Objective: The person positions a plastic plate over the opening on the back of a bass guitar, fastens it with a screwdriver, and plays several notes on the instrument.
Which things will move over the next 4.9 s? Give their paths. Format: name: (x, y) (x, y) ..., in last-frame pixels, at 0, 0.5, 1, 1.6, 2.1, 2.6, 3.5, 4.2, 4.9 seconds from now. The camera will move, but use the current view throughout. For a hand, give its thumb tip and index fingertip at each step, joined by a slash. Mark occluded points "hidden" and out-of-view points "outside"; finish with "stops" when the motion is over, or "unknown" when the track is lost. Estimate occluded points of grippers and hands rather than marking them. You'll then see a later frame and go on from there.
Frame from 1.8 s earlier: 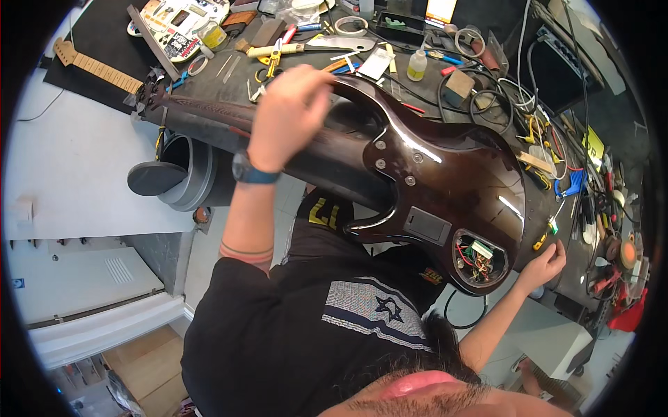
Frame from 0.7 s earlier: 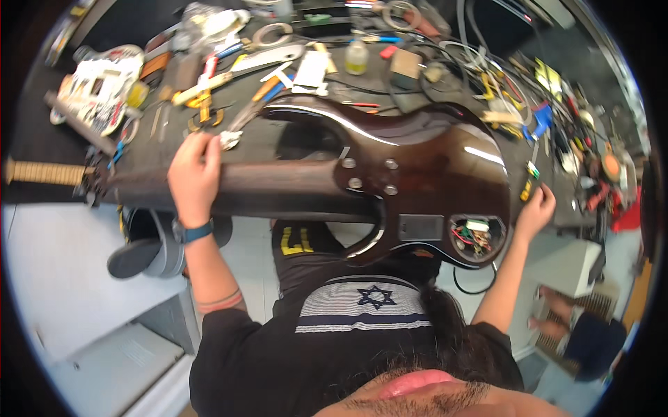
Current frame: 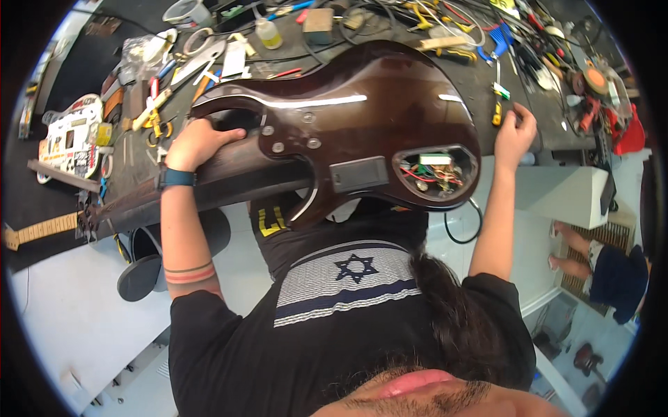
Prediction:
black plastic cover plate: (239, 121) (223, 121) (150, 128) (181, 307) (179, 312) (177, 317) (434, 190) (441, 170) (434, 173)
left hand: (240, 134)/(211, 136) (195, 118)/(192, 117) (123, 124)/(122, 120) (152, 264)/(169, 262) (171, 278)/(159, 246) (155, 280)/(152, 272) (391, 215)/(405, 181) (400, 193)/(423, 168) (395, 205)/(423, 183)
right hand: (513, 111)/(515, 105) (509, 113)/(512, 106) (513, 106)/(521, 101) (273, 304)/(242, 232) (208, 313)/(179, 273) (261, 309)/(241, 309) (483, 175)/(479, 153) (470, 166)/(472, 154) (467, 175)/(464, 168)

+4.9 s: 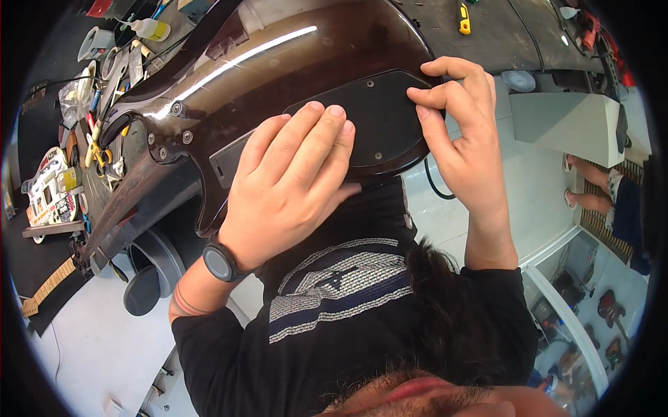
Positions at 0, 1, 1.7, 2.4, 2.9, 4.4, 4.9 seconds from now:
black plastic cover plate: (363, 119) (363, 113) (375, 111) stops
small dark screw: hidden hidden (443, 19) (443, 19) (419, 3) (428, 87) (428, 91)
left hand: (327, 174)/(355, 136) (340, 167)/(375, 141) (339, 156)/(374, 132) (347, 158)/(384, 127) (343, 151)/(378, 132) (344, 157)/(382, 125) unknown
right hand: (427, 110)/(419, 100) (425, 136)/(410, 105) (427, 103)/(422, 77) (420, 94)/(409, 77) (432, 7)/(432, 4) (437, 88)/(449, 79) (444, 88)/(450, 81)

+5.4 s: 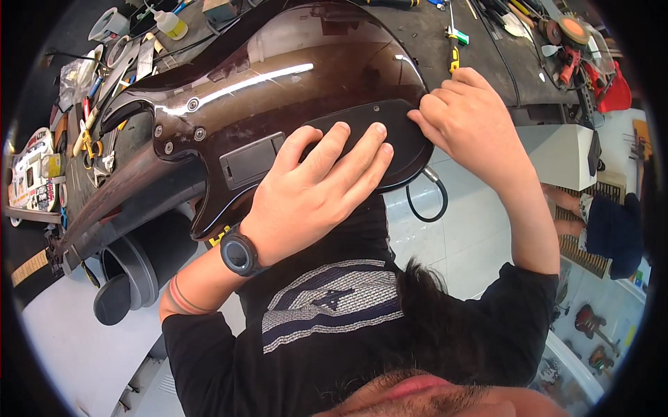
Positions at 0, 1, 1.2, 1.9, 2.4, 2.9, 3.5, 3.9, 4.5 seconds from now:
small dark screw: (410, 115) hidden hidden hidden hidden (430, 124) (430, 124) hidden hidden
small dark screw: hidden (375, 104) (371, 106) (358, 108) (358, 104) (382, 110) (382, 110) hidden hidden
left hand: (348, 175)/(383, 147) (349, 178)/(364, 158) (348, 178)/(364, 156) (351, 185)/(363, 155) (339, 179)/(356, 155) (323, 182)/(359, 165) (358, 185)/(378, 167) (356, 182)/(374, 162) (364, 181)/(377, 159)
right hand: (416, 115)/(438, 115) (395, 92)/(402, 85) (385, 105)/(392, 97) (380, 101)/(397, 93) (368, 105)/(386, 99) (400, 30)/(402, 26) (419, 21)/(420, 16) (328, 120)/(329, 115) (328, 115)/(328, 112)

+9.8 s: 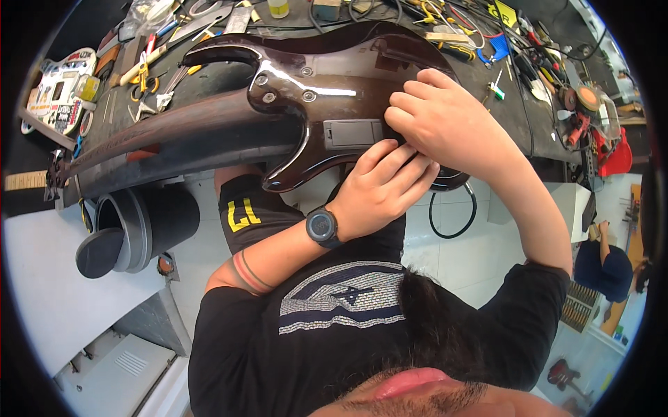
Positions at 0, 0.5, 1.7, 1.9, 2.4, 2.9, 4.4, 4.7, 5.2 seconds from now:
black plastic cover plate: (428, 158) (424, 151) (414, 152) (416, 149) (421, 145) hidden hidden (418, 144) (434, 146)
small dark screw: hidden hidden hidden (449, 169) (445, 173) (445, 174) hidden (432, 168) (443, 171)
left hand: (412, 184)/(433, 165) (409, 183)/(431, 166) (371, 174)/(410, 159) (378, 172)/(414, 158) (378, 171)/(415, 158) unknown
right hand: (412, 131)/(411, 122) (403, 113)/(424, 108) (463, 153)/(465, 144) (447, 175)/(450, 167) (446, 176)/(450, 169) (442, 178)/(448, 170) (443, 176)/(449, 169) (437, 171)/(447, 168) (491, 105)/(480, 88)

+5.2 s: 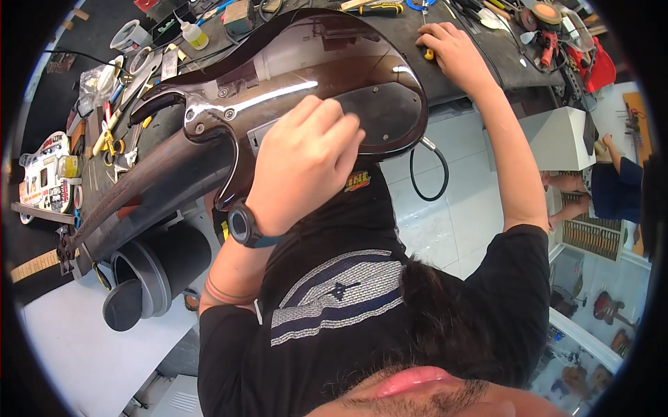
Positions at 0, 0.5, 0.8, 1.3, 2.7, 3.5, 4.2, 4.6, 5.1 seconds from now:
yellow and black screwdriver: (428, 46) (413, 42) (400, 42) (394, 44) (416, 46) (408, 44) (352, 45) (314, 51) (320, 50)
left hand: (349, 137)/(355, 119) (393, 67)/(402, 42) (382, 63)/(387, 56) (372, 65)/(377, 63) (422, 41)/(422, 14) (426, 51)/(413, 23) (371, 22)/(377, 3) (320, 42)/(328, 21) (326, 47)/(336, 26)
right hand: (439, 50)/(421, 36) (439, 26)/outside (418, 25)/outside (420, 33)/outside (428, 14)/(443, 8) (423, 15)/(459, 22) outside (324, 20)/outside (341, 25)/outside

